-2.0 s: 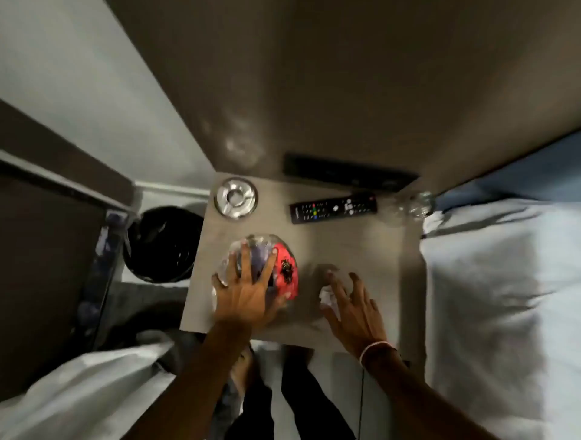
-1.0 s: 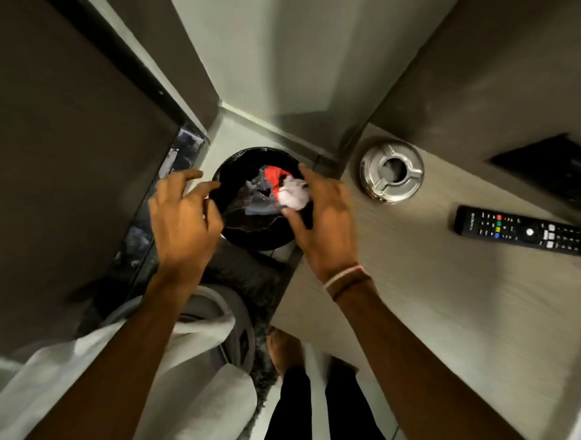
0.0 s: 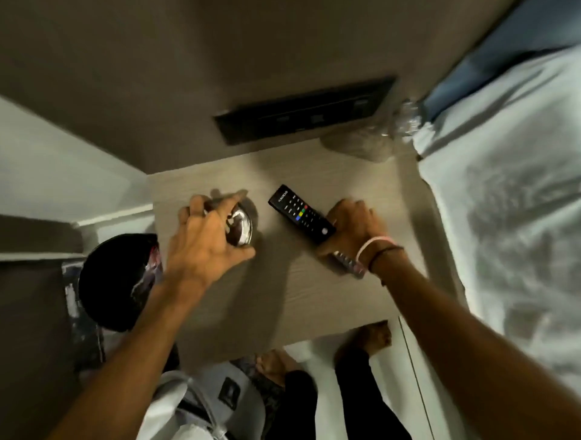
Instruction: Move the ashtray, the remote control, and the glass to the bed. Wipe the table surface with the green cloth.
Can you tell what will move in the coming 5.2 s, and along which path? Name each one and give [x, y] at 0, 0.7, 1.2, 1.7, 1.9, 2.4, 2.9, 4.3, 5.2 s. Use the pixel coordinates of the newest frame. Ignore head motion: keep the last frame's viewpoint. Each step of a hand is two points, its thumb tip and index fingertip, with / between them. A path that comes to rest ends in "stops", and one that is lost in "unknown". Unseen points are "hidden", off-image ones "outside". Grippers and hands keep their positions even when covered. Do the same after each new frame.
round metal ashtray: [231, 222] outside outside stops
black remote control: [318, 229] outside outside stops
clear drinking glass: [393, 132] [393, 132] [393, 132] [393, 132] [424, 131] outside outside stops
green cloth: hidden hidden hidden hidden hidden hidden hidden [341, 338] [333, 168]
left hand: [254, 253]/[241, 191] outside outside [386, 174]/[353, 111] [421, 165]/[394, 95] outside [461, 287]/[402, 211] [310, 432]/[295, 400] [329, 193]/[327, 160]
right hand: [318, 247]/[332, 222] outside outside [376, 139]/[396, 97] [432, 117]/[463, 91] outside [514, 204]/[566, 105] [386, 357]/[404, 336] [367, 173]/[371, 146]

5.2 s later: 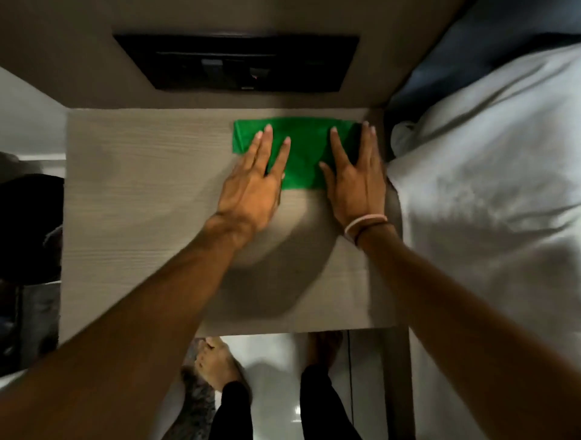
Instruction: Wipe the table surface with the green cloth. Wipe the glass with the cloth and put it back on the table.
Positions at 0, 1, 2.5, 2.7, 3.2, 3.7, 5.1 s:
clear drinking glass: outside outside outside outside outside [292, 182] [272, 150]
green cloth: [301, 152] [213, 295] [115, 230] [115, 230] [115, 230] [104, 225] [274, 204]
left hand: [277, 175]/[282, 136] [166, 338]/[171, 303] [503, 198]/[531, 61] outside outside [157, 264]/[142, 189] [218, 210]/[224, 221]
right hand: [325, 161]/[339, 131] [218, 320]/[231, 284] outside outside outside [260, 168]/[269, 159] [210, 202]/[217, 200]

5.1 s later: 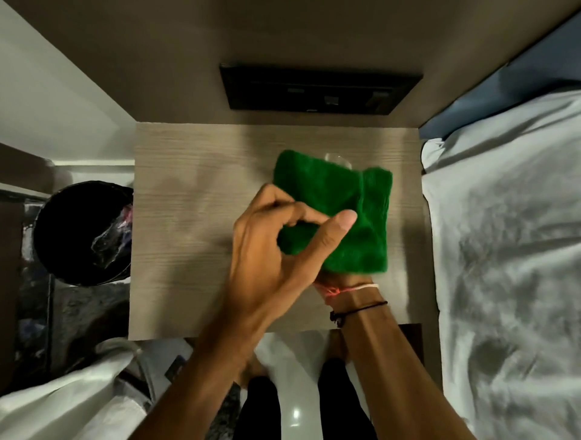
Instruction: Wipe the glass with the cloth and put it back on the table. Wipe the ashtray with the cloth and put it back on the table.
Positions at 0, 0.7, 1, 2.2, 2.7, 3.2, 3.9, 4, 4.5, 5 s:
round metal ashtray: outside outside outside outside outside outside [352, 187] [302, 213] [311, 189] [332, 227]
clear drinking glass: [338, 166] [336, 190] [302, 250] hidden [405, 132] stops
green cloth: [334, 213] [316, 252] [296, 210] [304, 218] outside [569, 225] [305, 208] [279, 156] [275, 150] [313, 169]
left hand: [344, 221]/[332, 229] [307, 265]/[326, 245] [284, 196]/[294, 166] [386, 215]/[383, 166] outside outside [219, 258]/[299, 222] [188, 228]/[256, 163] [201, 215]/[253, 144] [260, 262]/[327, 215]
right hand: [316, 213]/[303, 210] [346, 200]/[308, 194] [315, 218]/[306, 198] unknown

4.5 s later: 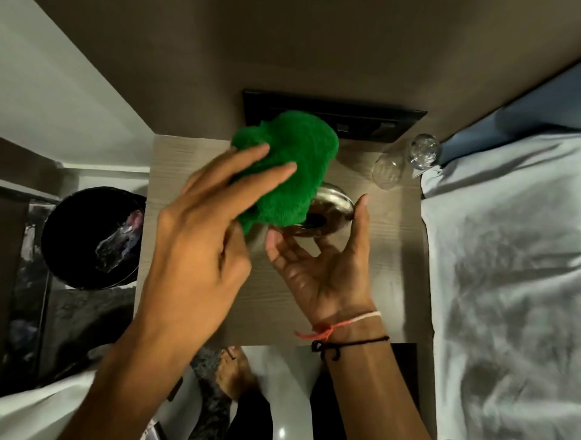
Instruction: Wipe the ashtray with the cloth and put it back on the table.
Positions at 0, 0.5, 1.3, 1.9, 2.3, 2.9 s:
round metal ashtray: [320, 210] [339, 247] [292, 228] [199, 172] [186, 166] [186, 166]
green cloth: [286, 170] [335, 193] [258, 184] [103, 275] [133, 259] outside
left hand: [223, 231]/[276, 170] [273, 277]/[338, 236] [211, 260]/[265, 209] [91, 287]/[93, 240] [109, 290]/[114, 228] outside
right hand: [359, 197]/[300, 204] [359, 215]/[318, 202] [317, 215]/[276, 202] [212, 161]/[202, 177] [218, 173]/[220, 179] outside

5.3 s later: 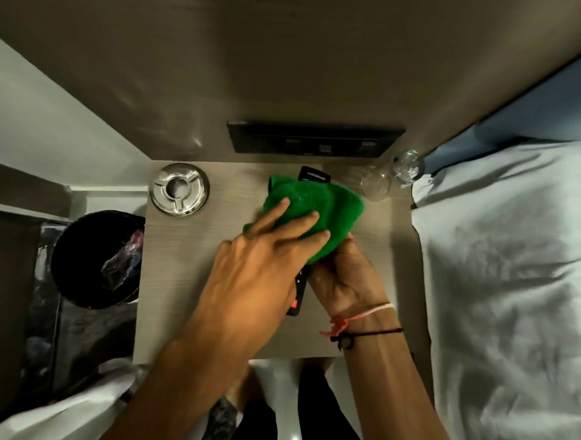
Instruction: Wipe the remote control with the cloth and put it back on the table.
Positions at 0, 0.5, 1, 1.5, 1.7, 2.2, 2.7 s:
black remote control: [303, 254] [302, 216] [301, 188] [295, 187] stops
green cloth: [313, 216] [264, 279] [225, 300] [261, 287] [257, 284] [170, 364] outside
left hand: [284, 265]/[335, 225] [219, 306]/[272, 265] [251, 323]/[223, 267] [252, 291]/[243, 250] [241, 273]/[225, 251] [143, 387]/[109, 359] outside

